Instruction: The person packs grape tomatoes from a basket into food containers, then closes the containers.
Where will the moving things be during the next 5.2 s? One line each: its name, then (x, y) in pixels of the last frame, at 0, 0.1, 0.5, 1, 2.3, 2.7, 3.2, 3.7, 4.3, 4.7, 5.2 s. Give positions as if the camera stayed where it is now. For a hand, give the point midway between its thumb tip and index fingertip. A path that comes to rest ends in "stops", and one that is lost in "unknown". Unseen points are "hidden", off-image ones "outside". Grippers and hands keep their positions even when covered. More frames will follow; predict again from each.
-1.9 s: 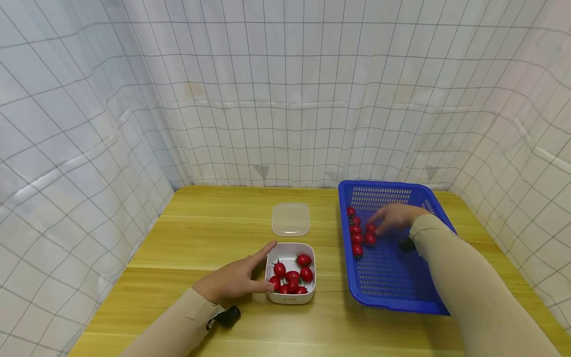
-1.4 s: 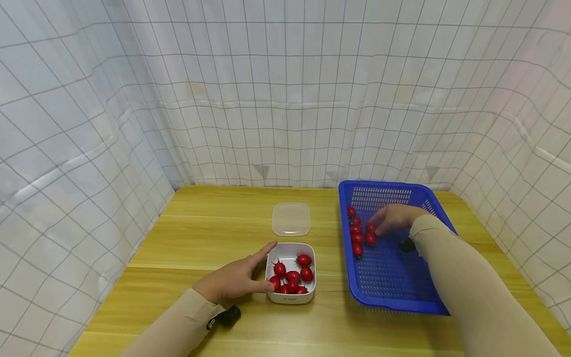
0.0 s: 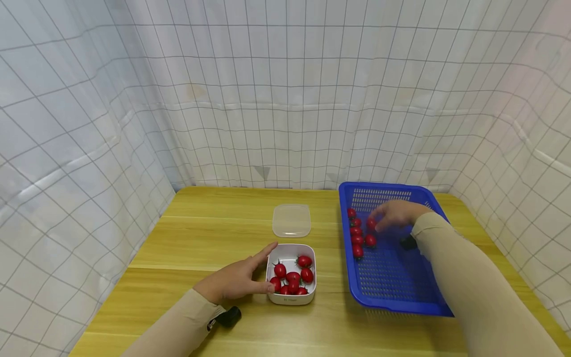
red grape tomato: (371, 224) (372, 223) (369, 215) (358, 209) (308, 250) (309, 272) stops
right hand: (362, 226) (362, 224) (359, 218) (348, 212) (299, 253) (295, 256) (319, 219) (350, 213) (360, 235) (362, 239) (362, 239)

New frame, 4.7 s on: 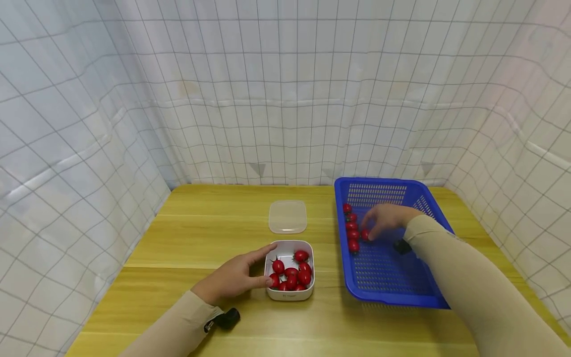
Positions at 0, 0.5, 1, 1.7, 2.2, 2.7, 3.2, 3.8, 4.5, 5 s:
red grape tomato: (366, 235) (365, 234) (363, 233) (363, 233) (363, 233) (363, 233) (366, 227) (355, 211) (308, 236) (304, 269)
right hand: (357, 235) (357, 235) (356, 235) (355, 236) (355, 236) (356, 236) (358, 230) (346, 216) (301, 241) (288, 243)

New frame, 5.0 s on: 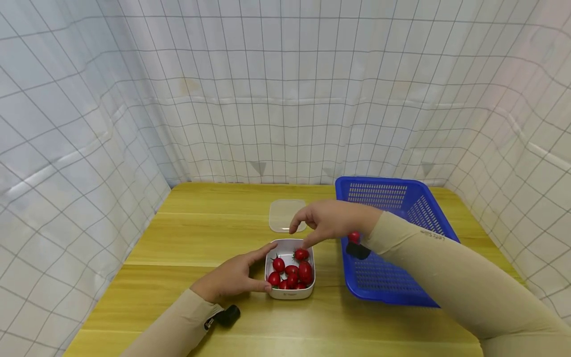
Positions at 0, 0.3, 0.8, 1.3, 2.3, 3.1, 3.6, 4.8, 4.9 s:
red grape tomato: (304, 268) (286, 253) stops
red grape tomato: (354, 246) (354, 246) (354, 246) (354, 246) (358, 246) (363, 245) (362, 246) (360, 224) (354, 222)
right hand: (288, 242) (300, 226) (342, 223) (346, 244) (348, 251) (352, 250) (352, 250) (347, 229) (342, 227)

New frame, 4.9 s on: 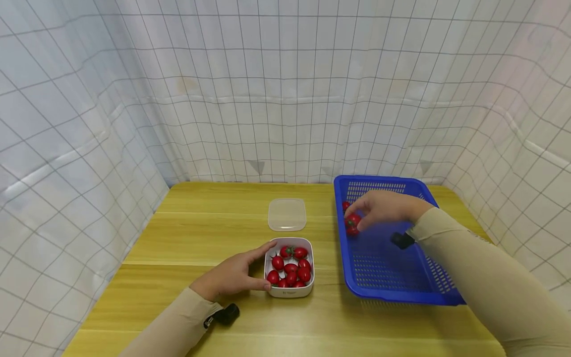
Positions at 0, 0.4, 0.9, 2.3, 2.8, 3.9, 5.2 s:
red grape tomato: (353, 220) (321, 229) (299, 237) (287, 257) stops
right hand: (341, 226) (309, 236) (286, 243) (353, 232) (346, 235) (343, 238) (343, 239)

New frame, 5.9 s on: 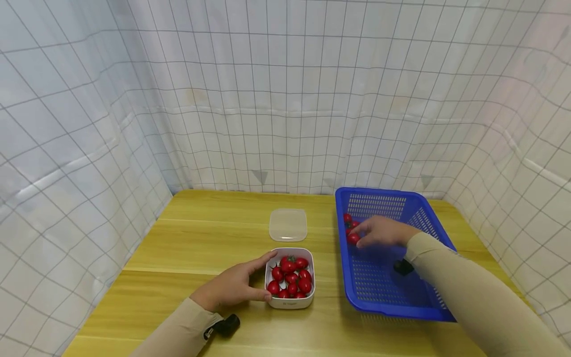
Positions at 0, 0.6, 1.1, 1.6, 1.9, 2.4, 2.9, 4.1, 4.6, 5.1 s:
red grape tomato: (353, 239) (350, 219) (328, 221) (310, 229) (303, 235) (301, 238) (299, 267) stops
right hand: (344, 241) (338, 223) (319, 225) (300, 234) (293, 240) (290, 242) (295, 232) (346, 227) (342, 237) (341, 241)

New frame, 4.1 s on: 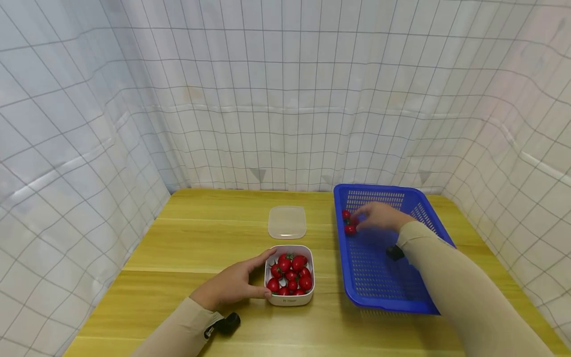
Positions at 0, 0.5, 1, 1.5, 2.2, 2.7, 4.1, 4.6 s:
red grape tomato: (351, 230) (350, 233) (350, 234) (350, 233) (350, 233) (353, 221) (300, 255) (294, 273)
right hand: (344, 224) (340, 234) (340, 238) (340, 238) (340, 238) (343, 224) (291, 251) (296, 243)

